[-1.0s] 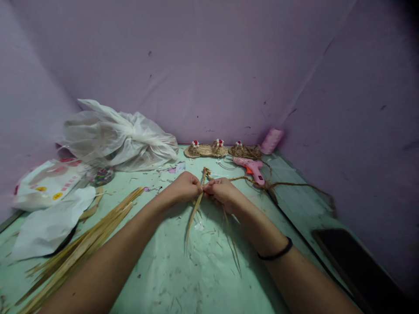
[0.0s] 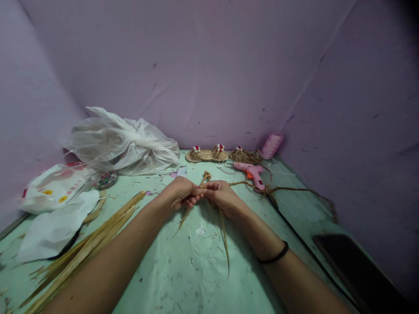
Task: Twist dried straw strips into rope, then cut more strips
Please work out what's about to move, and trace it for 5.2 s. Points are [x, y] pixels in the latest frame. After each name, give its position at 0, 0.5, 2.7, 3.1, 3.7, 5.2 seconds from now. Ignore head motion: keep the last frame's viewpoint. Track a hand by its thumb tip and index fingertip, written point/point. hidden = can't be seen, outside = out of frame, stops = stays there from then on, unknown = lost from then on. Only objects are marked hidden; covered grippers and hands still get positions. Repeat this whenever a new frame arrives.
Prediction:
dried straw strip: hidden hidden [113, 232] [233, 188] [176, 227] hidden
right hand: [199, 193]/[199, 196] [206, 195]/[204, 198] [123, 192]/[125, 193] [206, 164]/[209, 166] [209, 197]/[207, 200] [209, 200]/[211, 202]

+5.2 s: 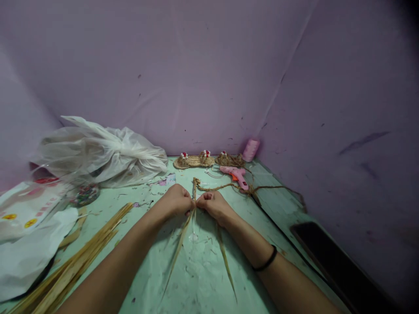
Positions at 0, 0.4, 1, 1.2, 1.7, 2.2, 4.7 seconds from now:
left hand: [192, 208]/[191, 212] [208, 221]/[207, 223] [195, 205]/[193, 207] [192, 208]/[191, 209] [194, 204]/[191, 205] [196, 206]/[191, 208] [197, 202]/[200, 206]

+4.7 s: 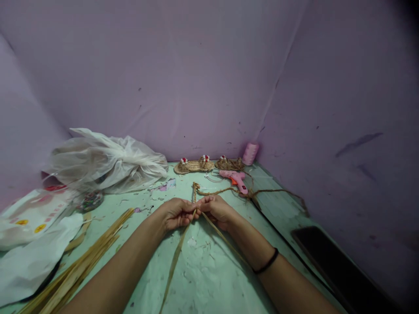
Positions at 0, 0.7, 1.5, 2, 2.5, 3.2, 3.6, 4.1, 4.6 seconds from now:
left hand: [196, 207]/[199, 211] [196, 213]/[193, 215] [193, 212]/[189, 213] [195, 212]/[193, 213] [195, 223]/[194, 225] [199, 212]/[200, 216] [196, 217]/[193, 218] [193, 214]/[189, 217] [196, 212]/[192, 216]
right hand: [197, 209]/[196, 209] [196, 212]/[197, 211] [197, 219]/[196, 222] [197, 213]/[198, 214] [197, 214]/[197, 213] [198, 214]/[198, 213] [202, 216]/[201, 218] [192, 220]/[195, 221] unknown

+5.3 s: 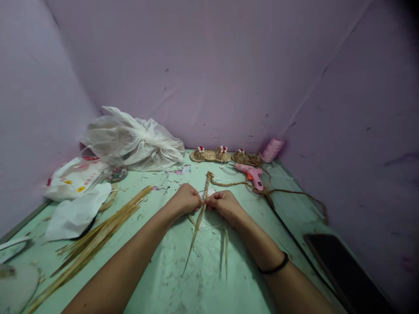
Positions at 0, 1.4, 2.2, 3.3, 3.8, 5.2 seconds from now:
bundle of dried straw strips: [105, 232] [127, 208] [140, 198] [136, 195] stops
dried straw strip: hidden hidden hidden [153, 211] [185, 198] hidden
left hand: [200, 205]/[202, 209] [135, 195]/[146, 192] [146, 188]/[149, 192] [167, 196]/[164, 199] [183, 200]/[183, 205] [198, 204]/[197, 210]

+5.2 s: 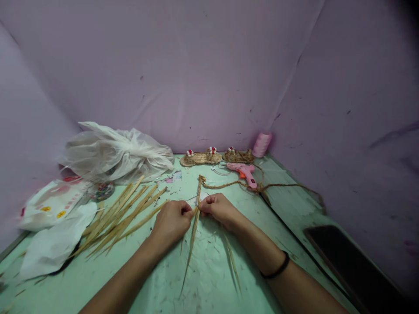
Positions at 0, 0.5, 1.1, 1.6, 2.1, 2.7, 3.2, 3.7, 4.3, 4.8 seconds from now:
dried straw strip: hidden hidden [174, 261] [170, 271] [172, 260] [165, 248] [171, 252] [168, 255] stops
left hand: [190, 213]/[191, 219] [191, 211]/[194, 216] [183, 206]/[184, 210] [188, 207]/[188, 209] [192, 207]/[191, 213] [193, 204]/[192, 210] [198, 207]/[187, 215] [199, 209]/[192, 215] [194, 210]/[192, 210] [193, 208]/[192, 210]

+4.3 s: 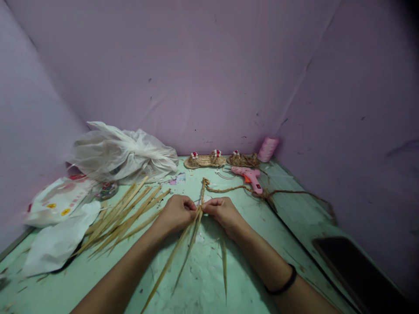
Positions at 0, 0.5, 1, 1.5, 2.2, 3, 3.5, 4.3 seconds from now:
dried straw strip: [171, 257] [169, 257] [170, 259] [169, 266] [173, 266] [150, 207] [168, 259] [186, 230]
left hand: [198, 214]/[196, 214] [196, 212]/[195, 214] [198, 209]/[195, 213] [196, 210]/[198, 215] [196, 209]/[196, 215] [112, 170]/[115, 173] [111, 193]/[117, 195] [135, 183]/[134, 188]

